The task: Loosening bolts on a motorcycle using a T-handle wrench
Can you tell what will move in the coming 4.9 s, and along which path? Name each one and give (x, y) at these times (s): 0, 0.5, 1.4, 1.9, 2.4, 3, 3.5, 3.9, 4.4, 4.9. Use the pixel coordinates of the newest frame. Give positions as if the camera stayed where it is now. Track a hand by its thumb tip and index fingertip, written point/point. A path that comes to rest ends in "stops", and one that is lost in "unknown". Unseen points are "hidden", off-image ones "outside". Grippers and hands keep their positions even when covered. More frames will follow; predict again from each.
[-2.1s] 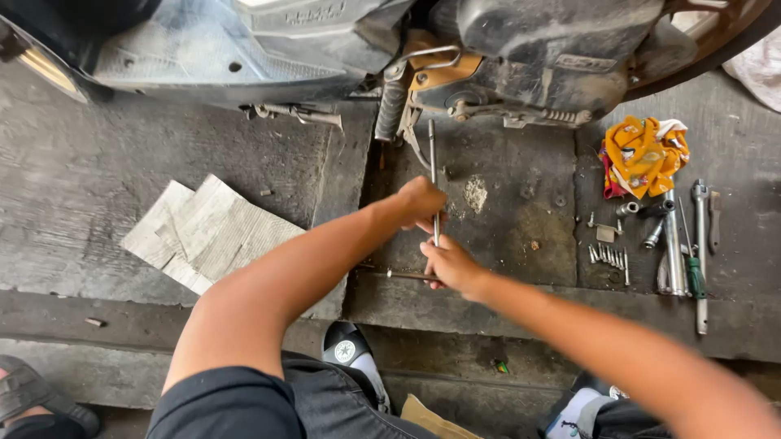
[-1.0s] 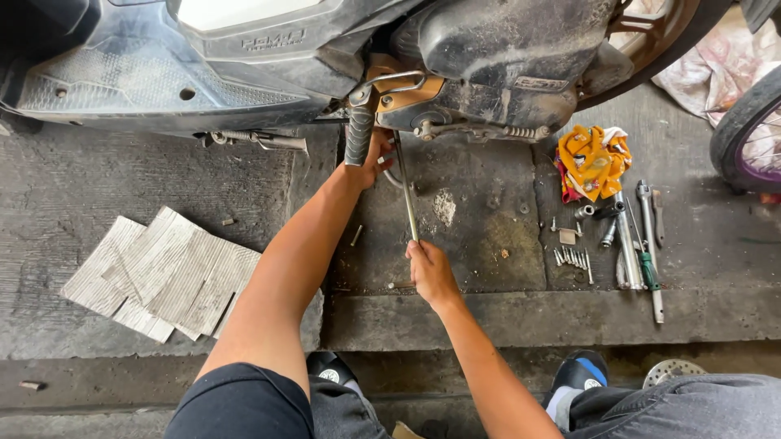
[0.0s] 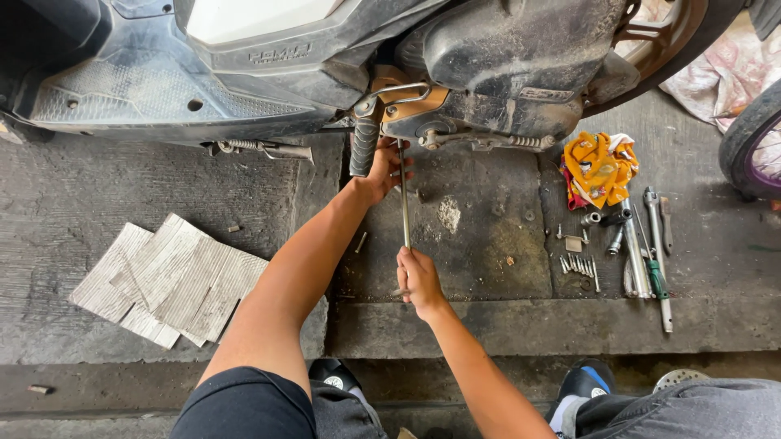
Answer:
silver T-handle wrench: (405, 223) (401, 223) (384, 222) (386, 225) (386, 227) (386, 226) (391, 224) (386, 226) (378, 223) (377, 225)
left hand: (397, 160)/(398, 135) (398, 276)/(388, 270) (380, 282)/(373, 284) (385, 284)/(371, 289) (380, 286)/(370, 292) (375, 286)/(367, 292) (381, 283)/(371, 295) (386, 298)/(372, 295) (387, 281)/(374, 280) (390, 268)/(381, 284)
right hand: (402, 250)/(397, 268) (393, 249)/(394, 271) (379, 268)/(398, 298) (379, 272)/(395, 301) (379, 272)/(396, 304) (376, 271)/(394, 303) (384, 272)/(400, 298) (387, 276)/(401, 290) (375, 250)/(374, 251) (376, 244)/(372, 240)

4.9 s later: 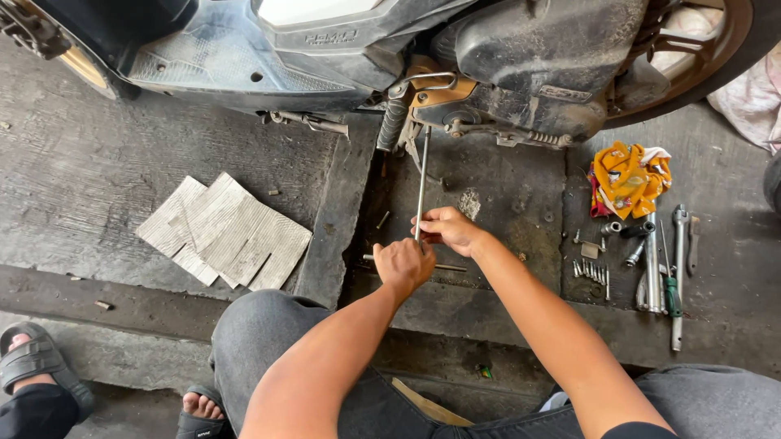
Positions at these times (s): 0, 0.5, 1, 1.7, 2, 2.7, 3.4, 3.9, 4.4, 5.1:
left hand: (427, 243)/(416, 260) (426, 242)/(415, 259) (434, 244)/(433, 254) (430, 272)/(415, 273) (429, 268)/(415, 243) (422, 250)/(419, 233) (422, 239)/(417, 236) (424, 230)/(418, 230) stops

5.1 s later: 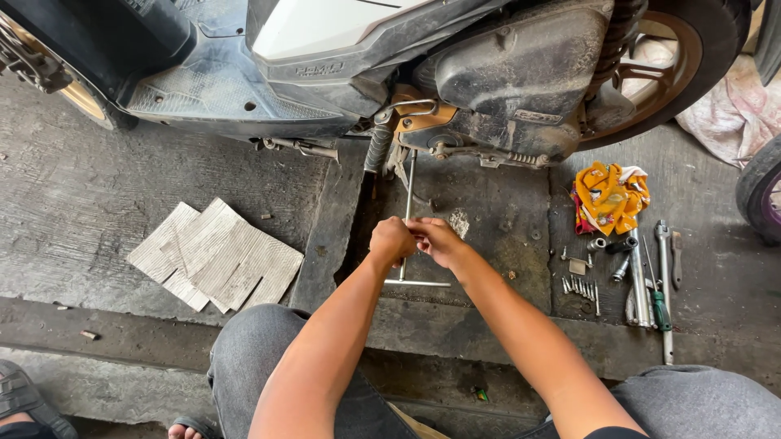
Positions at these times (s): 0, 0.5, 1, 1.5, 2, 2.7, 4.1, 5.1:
left hand: (409, 248)/(402, 243) (408, 247)/(400, 245) (411, 254)/(403, 245) (410, 249)/(399, 238) (410, 248)/(404, 240) (408, 238)/(400, 236) (408, 225)/(400, 232) (407, 233)/(399, 228)

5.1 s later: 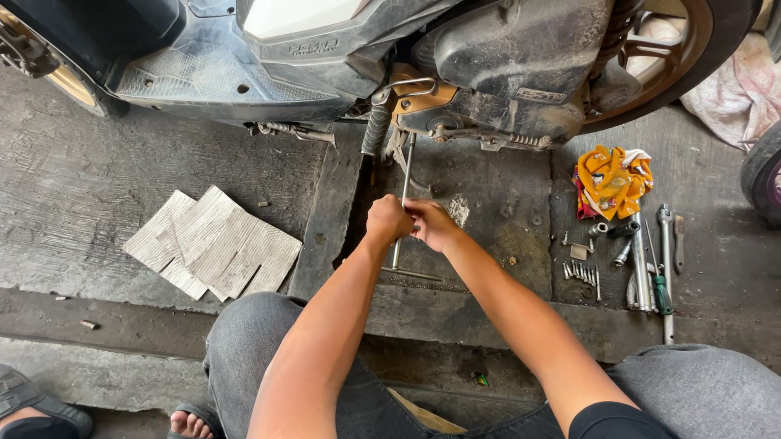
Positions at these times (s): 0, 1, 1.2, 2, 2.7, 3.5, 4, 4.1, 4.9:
left hand: (405, 223)/(398, 218) (404, 234)/(400, 232) (403, 234)/(398, 230) (408, 230)/(401, 218) (403, 234)/(400, 230) (406, 232)/(396, 230) (409, 231)/(403, 218) (410, 238)/(403, 231) (398, 225)/(393, 222)

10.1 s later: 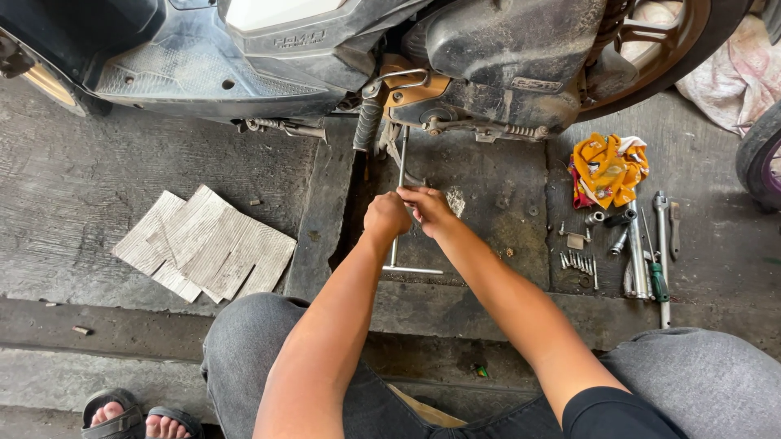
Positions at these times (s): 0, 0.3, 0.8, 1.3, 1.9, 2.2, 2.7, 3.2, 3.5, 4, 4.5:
right hand: (397, 192)/(400, 189) (393, 187)/(396, 188) (397, 191)/(397, 189) (395, 199)/(393, 191) (399, 196)/(396, 191) (400, 194)/(402, 193) (397, 193)/(401, 192) (400, 193)/(399, 189) (400, 192)/(403, 189) (405, 181)/(407, 177) (416, 131)/(418, 123)

